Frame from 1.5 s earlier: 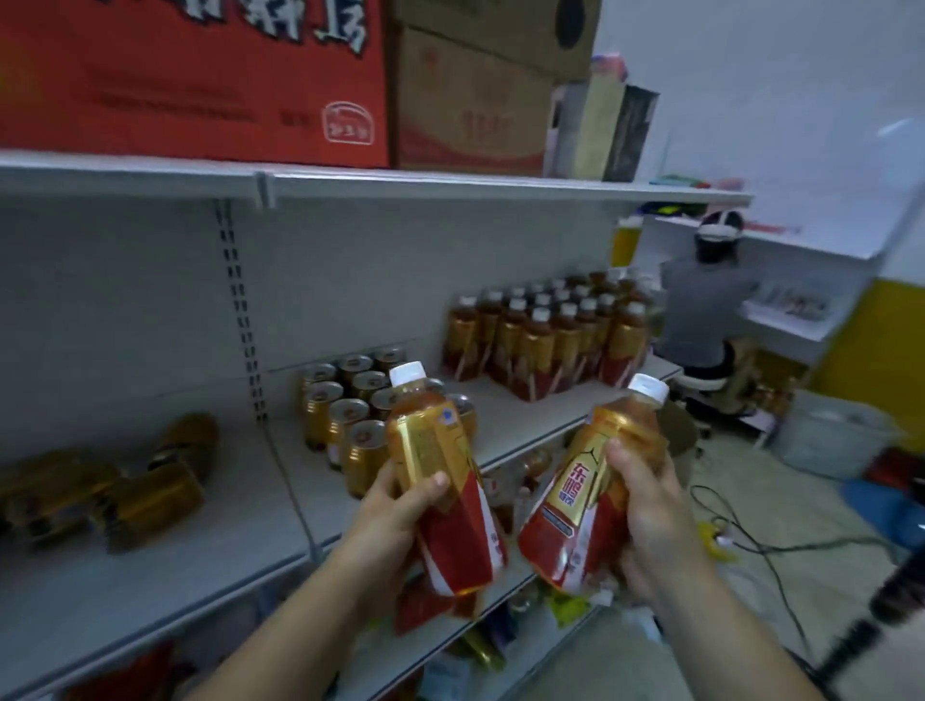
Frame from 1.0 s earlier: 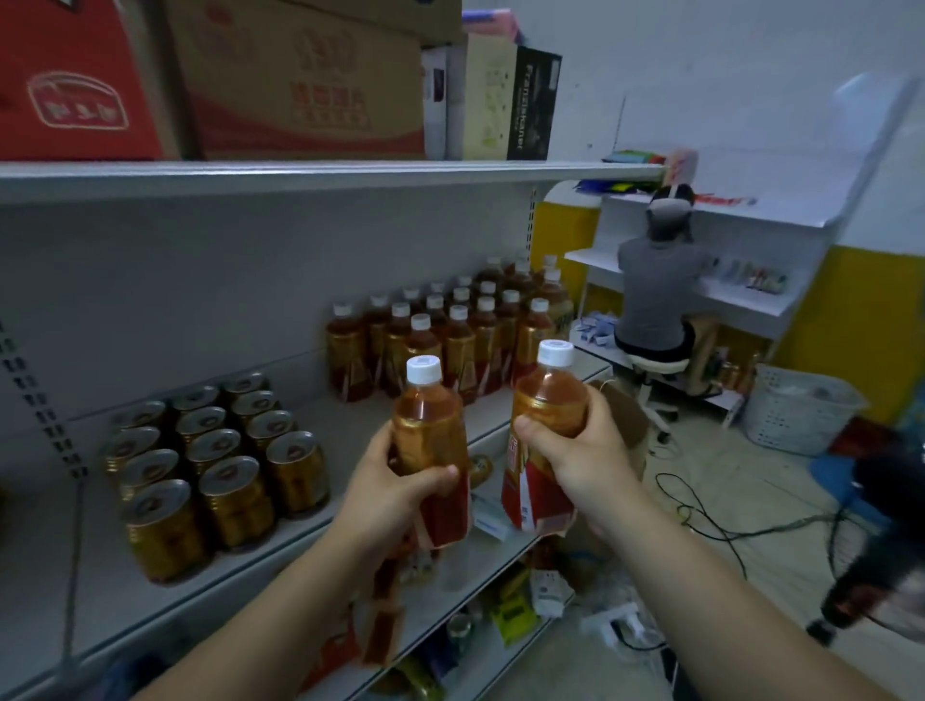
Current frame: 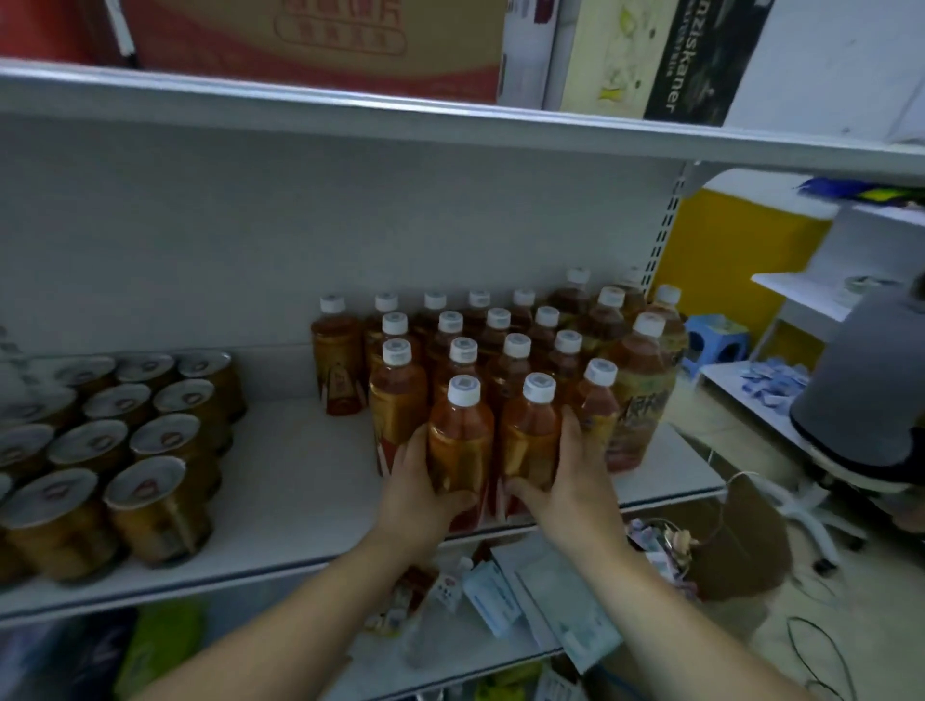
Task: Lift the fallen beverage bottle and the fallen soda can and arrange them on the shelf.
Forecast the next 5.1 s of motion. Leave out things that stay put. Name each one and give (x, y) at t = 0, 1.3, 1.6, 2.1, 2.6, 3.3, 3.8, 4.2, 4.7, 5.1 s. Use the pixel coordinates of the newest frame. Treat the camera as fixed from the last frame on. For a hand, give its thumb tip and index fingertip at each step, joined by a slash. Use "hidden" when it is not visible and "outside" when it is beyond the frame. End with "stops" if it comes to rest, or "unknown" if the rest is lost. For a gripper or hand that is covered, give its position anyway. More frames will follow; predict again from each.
gold and red beverage bottle: hidden hidden outside outside outside outside outside outside outside (70, 578)
gold and red beverage bottle: hidden outside outside outside outside outside outside outside outside (224, 687)
left hand: (477, 496)/(444, 422) (141, 516)/(143, 429) outside outside outside outside outside outside outside (95, 566)/(130, 490)
right hand: (505, 477)/(563, 401) (209, 409)/(266, 353) outside outside outside outside outside outside outside (161, 660)/(253, 639)

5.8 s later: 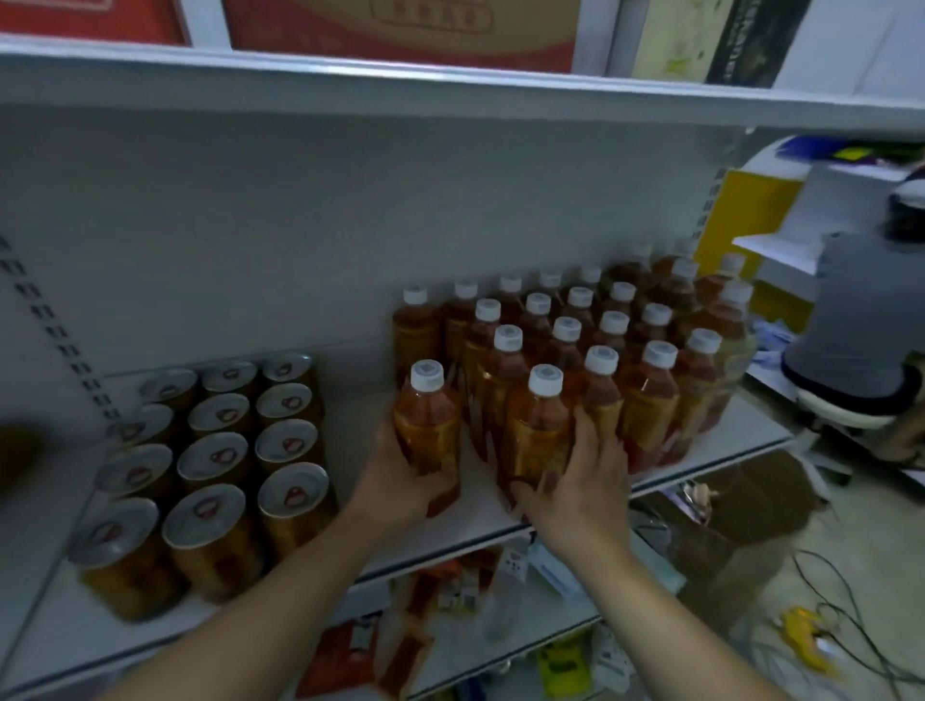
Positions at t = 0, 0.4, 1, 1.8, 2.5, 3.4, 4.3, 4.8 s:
gold and red beverage bottle: (428, 437) (436, 441) (439, 384) (436, 366) stops
left hand: (461, 471)/(412, 398) (464, 469)/(406, 400) (463, 427)/(416, 378) (398, 435)/(364, 395) outside outside outside outside
right hand: (505, 480)/(572, 400) (529, 465)/(569, 383) (541, 400)/(529, 326) (495, 369)/(490, 312) outside outside outside outside

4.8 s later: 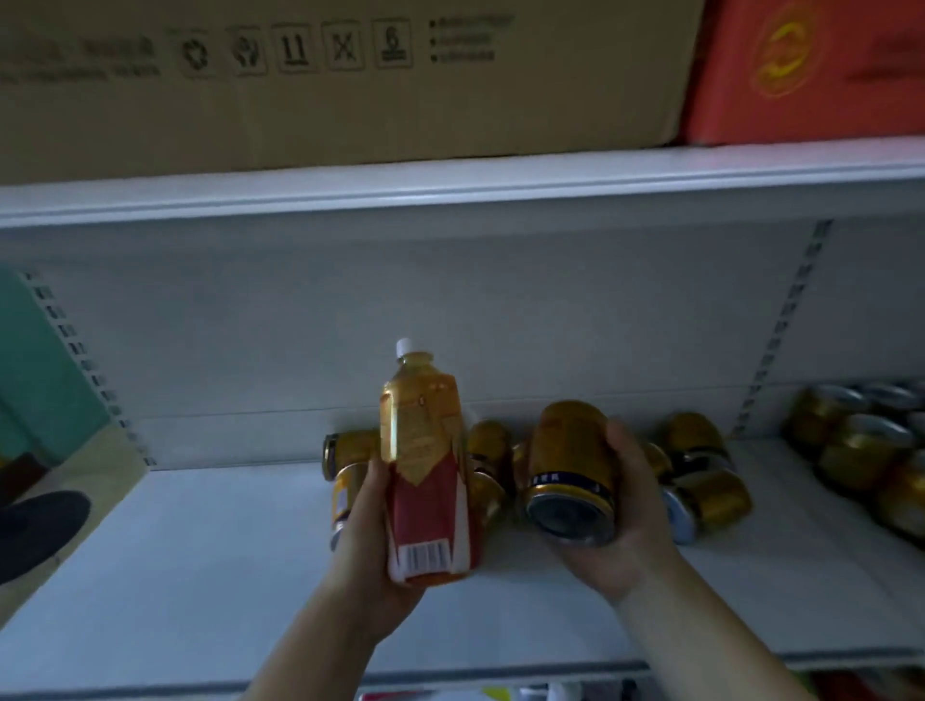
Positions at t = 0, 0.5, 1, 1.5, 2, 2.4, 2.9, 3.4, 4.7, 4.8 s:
gold and red beverage bottle: (425, 465) (750, 506) outside outside outside outside outside outside hidden hidden
gold soda can: (571, 471) outside outside outside outside (851, 367) (859, 367) stops
left hand: (380, 453)/(452, 457) (753, 482)/(772, 482) outside outside outside outside outside outside (921, 673)/(796, 589) outside/(737, 646)
right hand: (598, 435)/(530, 432) outside outside outside outside (853, 375)/(839, 340) outside outside (876, 511)/(798, 448) (817, 560)/(756, 498)

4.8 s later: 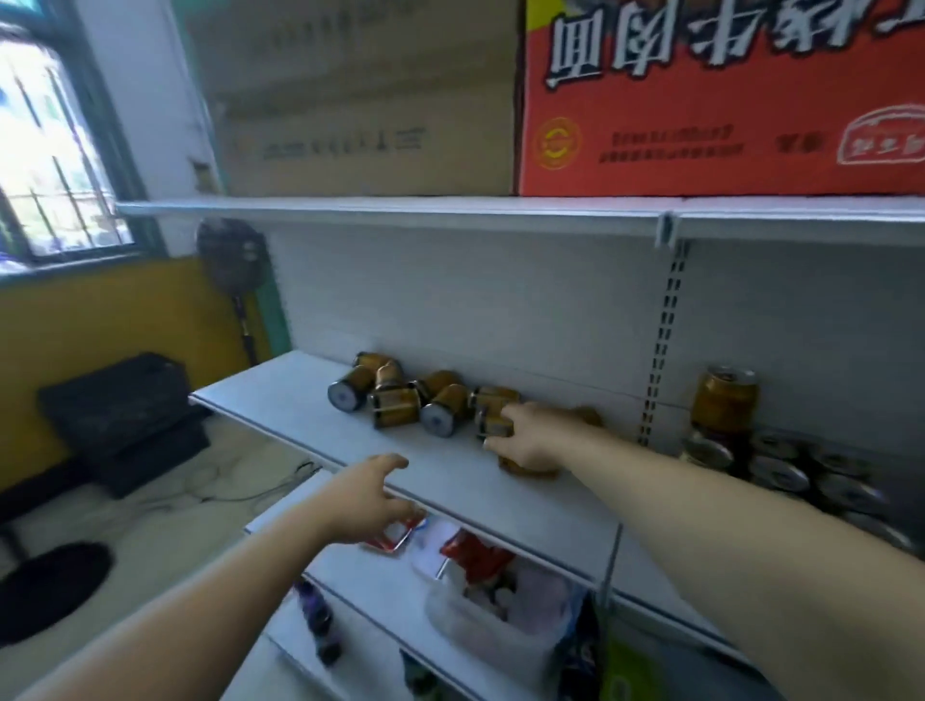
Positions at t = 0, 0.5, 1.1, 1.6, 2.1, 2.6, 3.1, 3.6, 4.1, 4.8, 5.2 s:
gold soda can: (353, 387) (353, 387) (360, 379) (339, 385) (475, 482) (803, 554) (789, 406) (783, 412) (780, 405) stops
gold soda can: (396, 406) (396, 406) (388, 417) (389, 427) (552, 578) outside (902, 466) (848, 425) (856, 424) stops
left hand: (418, 502)/(407, 454) (337, 444)/(328, 416) (365, 385)/(352, 374) (330, 386)/(346, 368) (469, 429)/(490, 467) (854, 538)/(833, 505) (813, 418)/(796, 386) (776, 418)/(780, 373) (678, 451)/(651, 406) (433, 457)/(426, 424) (469, 414)/(453, 391)
right hand: (479, 441)/(502, 421) (382, 409)/(404, 387) (404, 413)/(397, 385) (382, 407)/(426, 403) (589, 542)/(563, 529) outside (872, 465)/(904, 444) (819, 433)/(856, 401) (756, 405)/(773, 360) (513, 470)/(533, 417) (503, 476)/(515, 425)

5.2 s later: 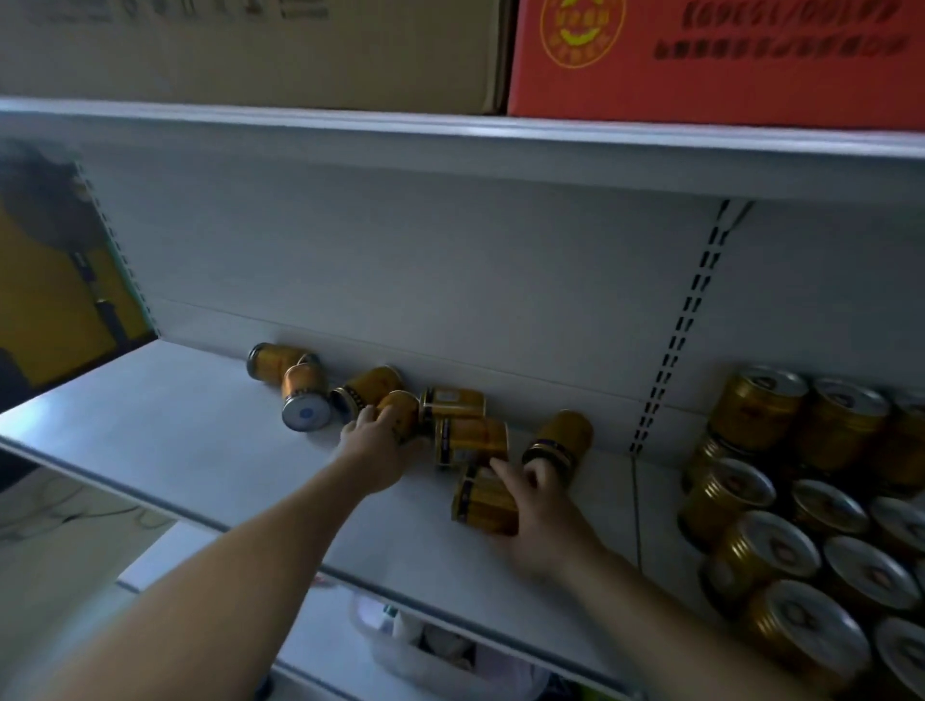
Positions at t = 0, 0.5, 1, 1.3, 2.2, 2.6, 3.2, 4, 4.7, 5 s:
gold soda can: (396, 416) (391, 455) (632, 497) (829, 530) (770, 446) stops
gold soda can: (488, 503) (526, 505) (855, 622) outside (867, 469) hidden hidden hidden hidden (861, 464)
gold soda can: (277, 363) (277, 363) (277, 363) (277, 363) (277, 363) (277, 363) (277, 363) (279, 364) (255, 392) (249, 419)
gold soda can: (305, 395) (305, 395) (305, 395) (305, 395) (305, 395) (305, 395) (305, 395) (292, 384) (299, 439) (322, 485)
left hand: (426, 439)/(400, 402) (398, 444)/(389, 424) (652, 465)/(629, 429) (887, 542)/(827, 464) (804, 480)/(760, 413) (704, 511)/(660, 441) (220, 523)/(216, 458) (245, 368)/(262, 327) (238, 402)/(252, 371) (229, 398)/(244, 417)
right hand: (483, 529)/(491, 452) (514, 494)/(583, 444) (848, 566)/(877, 533) outside (823, 473)/(865, 427) (788, 441)/(812, 365) (311, 425)/(361, 382) (271, 399)/(311, 353) (257, 441)/(316, 409) (308, 458)/(319, 465)

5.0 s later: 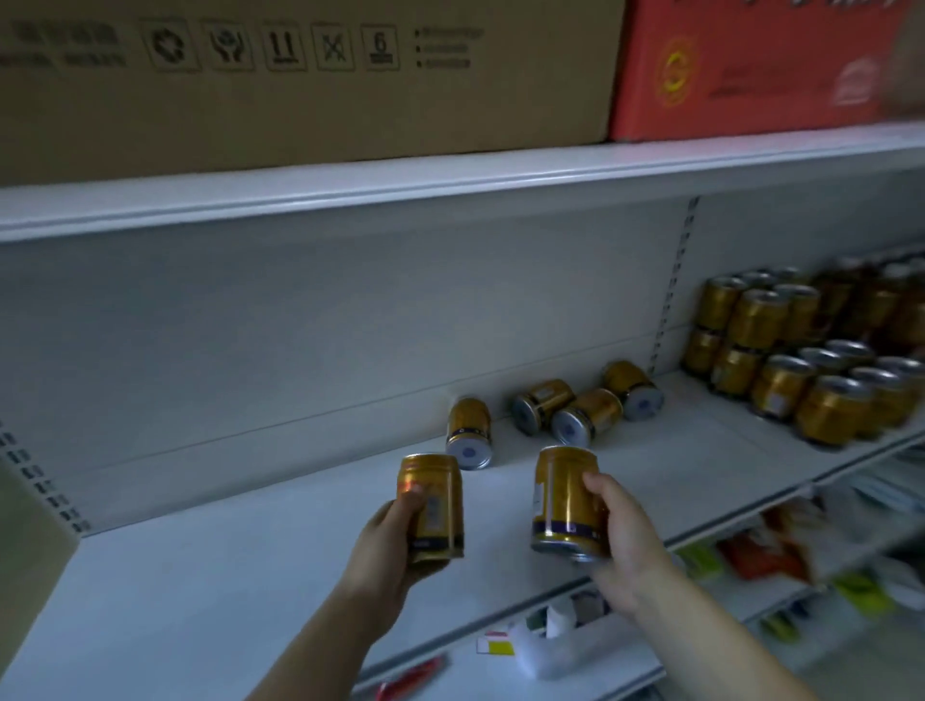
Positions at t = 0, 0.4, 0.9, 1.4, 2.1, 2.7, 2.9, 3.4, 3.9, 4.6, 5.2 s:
gold soda can: (431, 506) (762, 482) outside (836, 328) (804, 335) stops
gold soda can: (569, 503) outside outside (908, 326) (818, 306) (811, 298) stops
gold soda can: (468, 432) (468, 432) (468, 432) (468, 432) (468, 432) (468, 432) (468, 432) (468, 432) (468, 420) (539, 467) (870, 386)
gold soda can: (587, 416) (587, 416) (587, 416) (587, 416) (587, 416) (587, 416) (587, 416) (587, 416) (558, 438) (653, 437) outside
left hand: (417, 492)/(436, 504) (793, 460)/(747, 443) outside (872, 334)/(827, 305) (812, 356)/(792, 321) (784, 376)/(719, 349) (735, 424)/(673, 391) (575, 479)/(511, 447) (490, 432)/(439, 420) (534, 457)/(528, 456) (888, 369)/(822, 350)
right hand: (572, 479)/(556, 489) outside/(900, 459) outside (903, 315)/(912, 290) (817, 314)/(817, 283) (808, 288)/(782, 255) (755, 315)/(721, 281) (614, 433)/(585, 392) (574, 458)/(551, 409) (661, 412)/(648, 410) outside/(912, 336)

